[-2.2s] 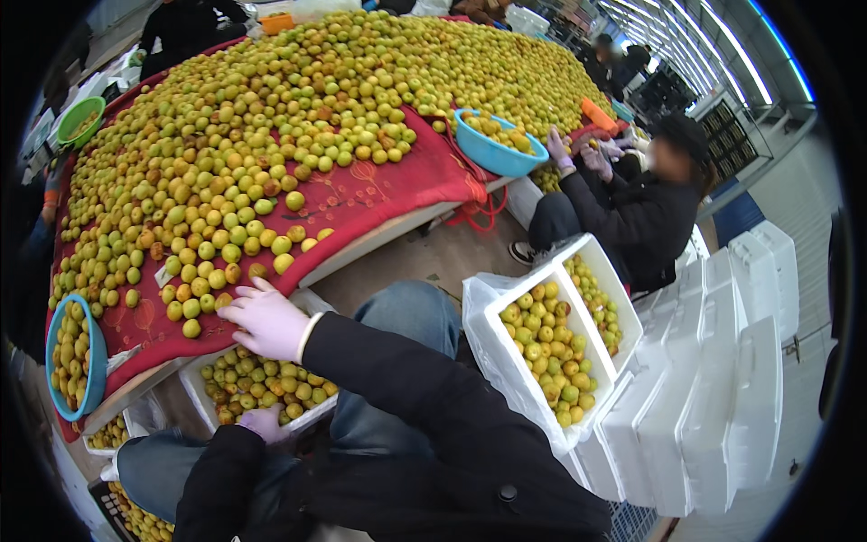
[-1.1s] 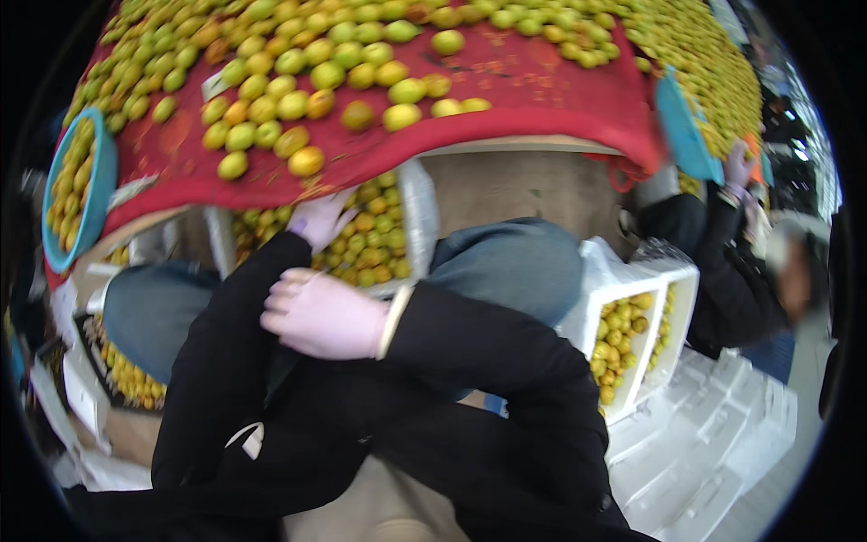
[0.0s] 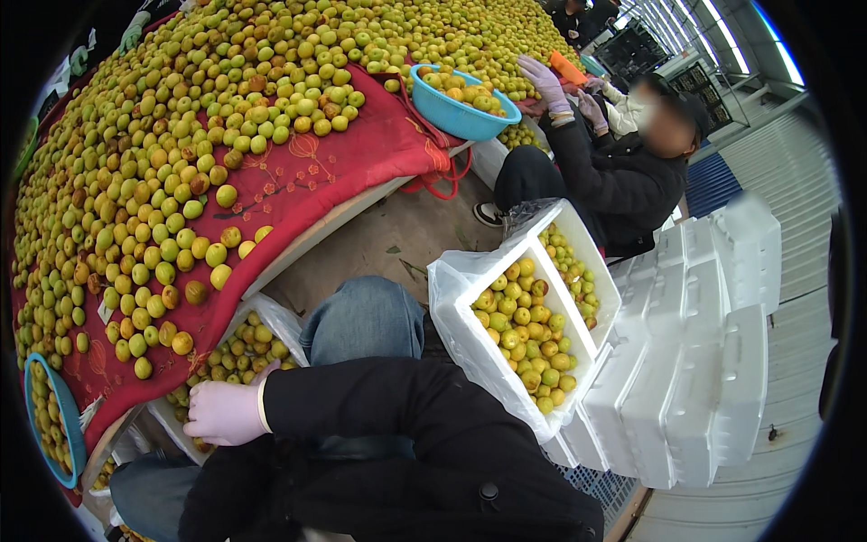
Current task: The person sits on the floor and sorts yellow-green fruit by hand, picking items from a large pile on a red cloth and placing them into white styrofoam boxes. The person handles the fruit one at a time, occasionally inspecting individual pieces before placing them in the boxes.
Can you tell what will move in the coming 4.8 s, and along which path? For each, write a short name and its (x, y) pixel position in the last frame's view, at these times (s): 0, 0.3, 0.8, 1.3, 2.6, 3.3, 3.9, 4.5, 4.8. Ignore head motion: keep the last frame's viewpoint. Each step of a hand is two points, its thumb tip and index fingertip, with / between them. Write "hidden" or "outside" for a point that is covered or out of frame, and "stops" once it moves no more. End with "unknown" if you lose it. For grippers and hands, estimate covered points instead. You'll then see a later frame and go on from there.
brown-spotted yellow fruit: hidden hidden hidden hidden hidden (167, 233) (166, 226) (188, 198) (185, 209)
yellow-green fruit: hidden hidden hidden hidden hidden hidden hidden (138, 182) (110, 305)
left hand: (286, 368)/(275, 341) (266, 386)/(261, 359) (241, 434)/(245, 428) (117, 229)/(101, 210) (141, 212)/(135, 197) (126, 224)/(121, 195) (159, 160)/(160, 164) (121, 182)/(138, 167) (88, 315)/(110, 279)
right hand: (207, 441)/(204, 429) (208, 437)/(204, 425) (195, 374)/(180, 361) (202, 273)/(203, 228) (182, 289)/(173, 270) (162, 260)/(154, 212) (158, 251)/(155, 208) (175, 215)/(184, 180) (176, 222)/(182, 193)

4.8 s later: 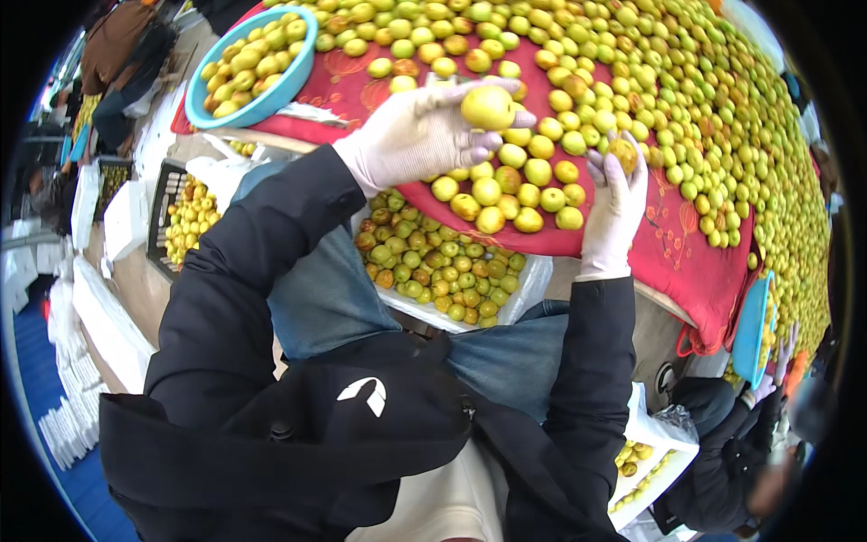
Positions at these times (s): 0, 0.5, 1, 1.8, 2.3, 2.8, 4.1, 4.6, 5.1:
brown-spotted yellow fruit: (622, 154) (146, 195) hidden hidden hidden hidden hidden hidden hidden
yellow-green fruit: (488, 107) (451, 168) (481, 212) hidden hidden hidden hidden hidden hidden
pale green fruit: hidden hidden hidden hidden hidden hidden hidden (581, 177) (549, 166)
left hand: (461, 83)/(509, 91) (451, 149)/(471, 155) (473, 230)/(499, 226) (468, 93)/(483, 66) (588, 99)/(585, 60) (621, 185)/(642, 184) (521, 15)/(512, 4) (496, 22)/(490, 8) (449, 88)/(487, 108)
right hand: (612, 155)/(626, 136) (202, 253)/(165, 170) (472, 216)/(464, 178) (444, 240)/(436, 214) (440, 252)/(431, 227) (443, 273)/(440, 254) (541, 187)/(542, 169) (575, 185)/(577, 178) (548, 179)/(552, 154)

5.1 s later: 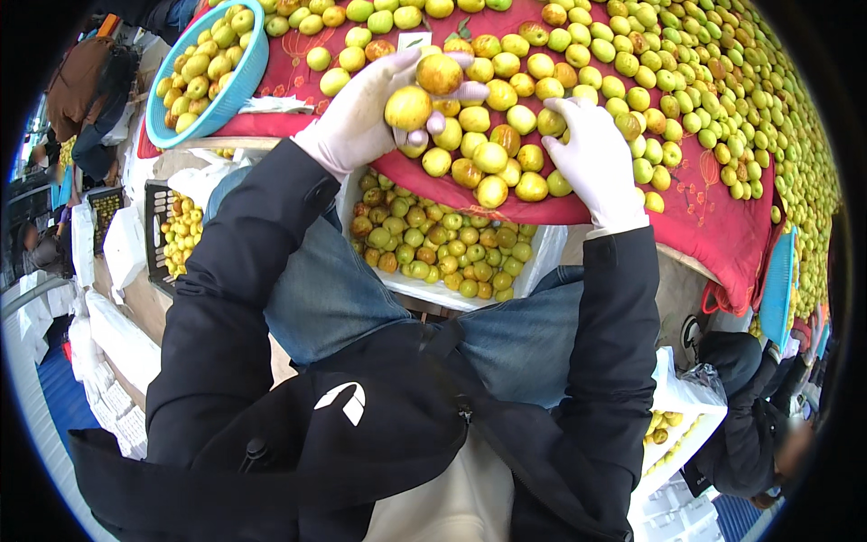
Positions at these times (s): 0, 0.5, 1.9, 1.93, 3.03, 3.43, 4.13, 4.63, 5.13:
yellow fruit with brown blush: (408, 108) hidden (427, 92) (430, 95) (430, 157) (527, 360) (537, 425) hidden hidden
brown-mottled yellow fruit: (439, 73) hidden (419, 46) (423, 49) (438, 106) (553, 322) hidden hidden hidden
orange-yellow fruit: hidden hidden (463, 61) (467, 65) (474, 133) (569, 352) (564, 399) (654, 443) hidden
pale green fruit: (551, 121) (553, 100) hidden hidden hidden hidden hidden hidden hidden
green fruit: hidden hidden (571, 144) (572, 137) (681, 429) hidden hidden hidden hidden
left hand: (419, 47)/(469, 63) (489, 95)/(507, 65) (382, 10)/(466, 35) (387, 12)/(471, 38) (433, 67)/(512, 100) (566, 272)/(606, 333) (568, 370)/(573, 402) (563, 355)/(585, 315) (482, 196)/(517, 160)
right hand: (553, 136)/(553, 106) (556, 124)/(565, 76) (555, 148)/(588, 134) (561, 141)/(589, 129) (678, 427)/(689, 422) (617, 418)/(659, 406) (523, 411)/(548, 391) (651, 428)/(668, 426) (652, 307)/(685, 274)

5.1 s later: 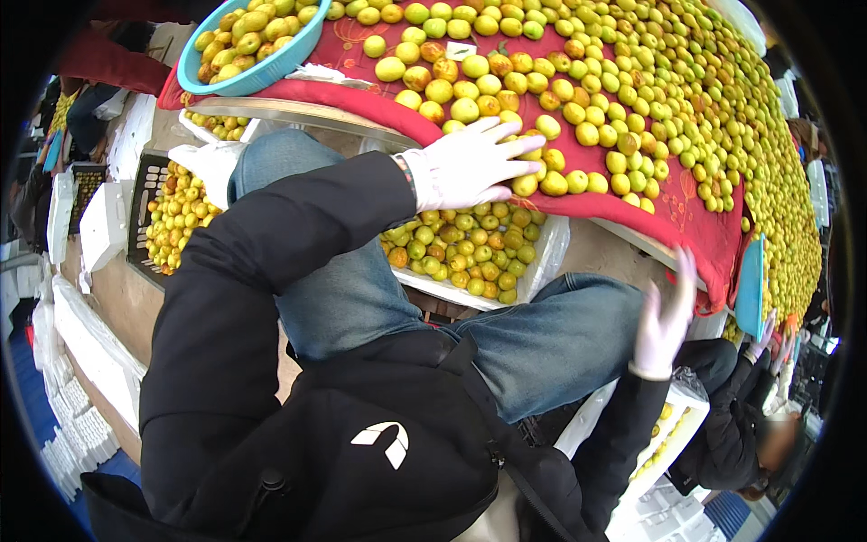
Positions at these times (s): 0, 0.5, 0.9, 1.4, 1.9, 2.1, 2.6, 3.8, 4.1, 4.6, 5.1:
yellow-green fruit: hidden hidden (558, 119) (558, 119) (563, 129) (580, 116) (695, 138) hidden hidden hidden hidden
yellow fruit: hidden hidden hidden hidden hidden hidden hidden (468, 149) (469, 151) (474, 179) (471, 240)
left hand: (510, 189)/(544, 160) (521, 184)/(540, 140) (432, 47)/(438, 25) (488, 90)/(493, 78) (476, 86)/(480, 73) (480, 86)/(493, 74) (555, 110)/(575, 82) (493, 119)/(504, 126) (498, 130)/(509, 129) (513, 162)/(529, 174) (516, 234)/(529, 247)
right hand: (650, 291)/(677, 259) (530, 161)/(535, 115) (577, 137)/(596, 112) (593, 136)/(583, 122) (568, 147)/(557, 119) (572, 137)/(577, 107) (690, 145)/(697, 132) (505, 165)/(530, 121) (569, 156)/(567, 134) (713, 167)/(725, 158) (593, 147)/(588, 137)

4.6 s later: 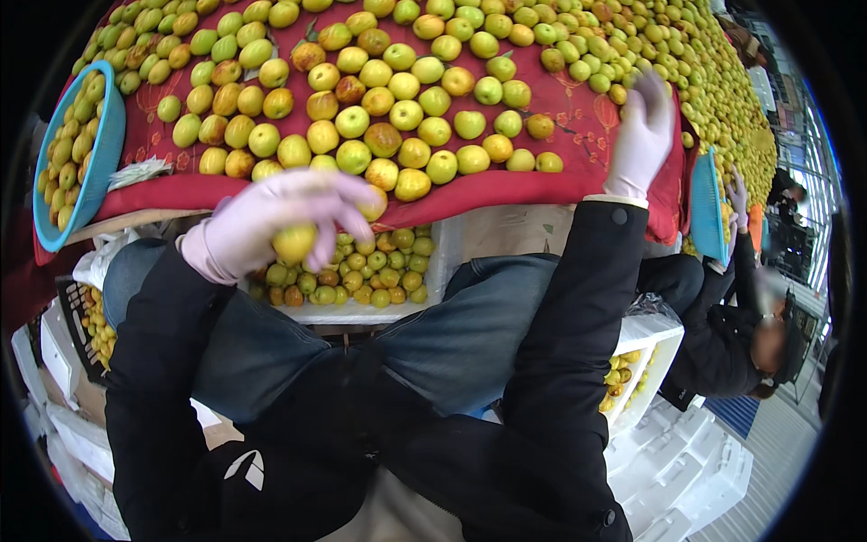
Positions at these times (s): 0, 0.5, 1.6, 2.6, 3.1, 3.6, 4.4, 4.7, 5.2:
yellow fruit: (294, 241) (331, 291) hidden (305, 189) (132, 100) hidden hidden hidden hidden
yellow fruit: hidden hidden hidden (330, 157) (128, 69) hidden hidden hidden hidden
pale yellow-green fruit: hidden hidden (358, 115) (385, 70) hidden hidden hidden hidden hidden
large yellow fruit with brown marks: hidden hidden hidden hidden hidden hidden hidden (504, 67) (455, 55)
left hand: (331, 200)/(366, 195) (375, 271)/(402, 270) (310, 160)/(310, 128) (321, 132)/(359, 128) (105, 80)/(138, 53) (100, 77)/(140, 37) (252, 69)/(285, 57) (221, 58)/(259, 44) (282, 83)/(319, 62)
right hand: (636, 93)/(652, 77) (456, 114)/(446, 103) (373, 127)/(354, 104) (383, 94)/(380, 57) (385, 137)/(368, 91) (378, 137)/(389, 86) (515, 36)/(523, 6) (492, 71)/(510, 39) (487, 31)/(414, 54)

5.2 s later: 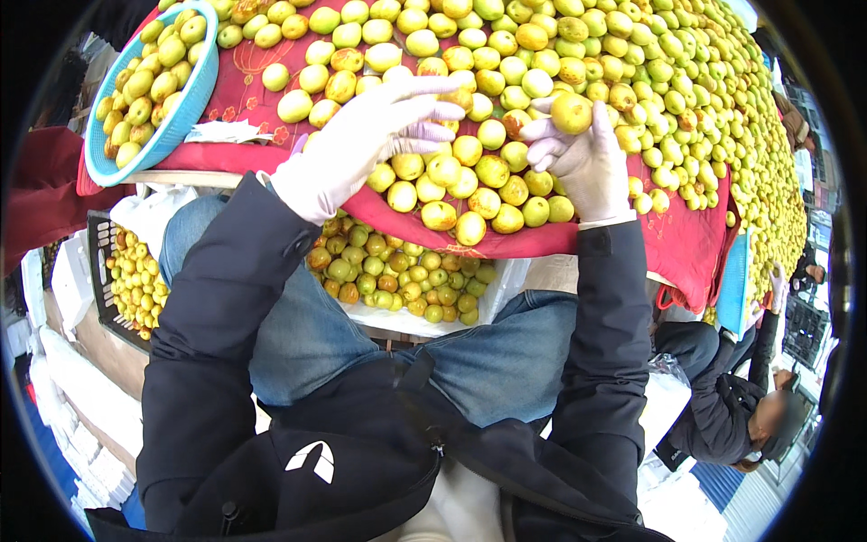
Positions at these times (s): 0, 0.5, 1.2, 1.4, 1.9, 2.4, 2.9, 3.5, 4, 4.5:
large yellow fruit with brown marks: (570, 114) (605, 149) (656, 304) (650, 419) hidden hidden hidden hidden hidden hidden
handful of yellow-green fruit: hidden hidden hidden hidden (500, 201) (470, 187) (446, 227) hidden hidden hidden
left hand: (429, 97)/(454, 84) (417, 99)/(432, 61) (399, 111)/(405, 58) (409, 112)/(407, 57) (443, 207)/(461, 169) (305, 79)/(319, 72) (337, 91)/(337, 75) (377, 123)/(363, 100) (437, 136)/(434, 120) (442, 70)/(433, 53)
right hand: (604, 102)/(533, 100) (622, 186)/(601, 102) (647, 331)/(662, 282) (641, 419)/(660, 406) (524, 213)/(540, 164) (464, 166)/(477, 140) (454, 242)/(437, 201) (491, 154)/(484, 120) (484, 158)/(473, 133) (484, 121)/(464, 89)

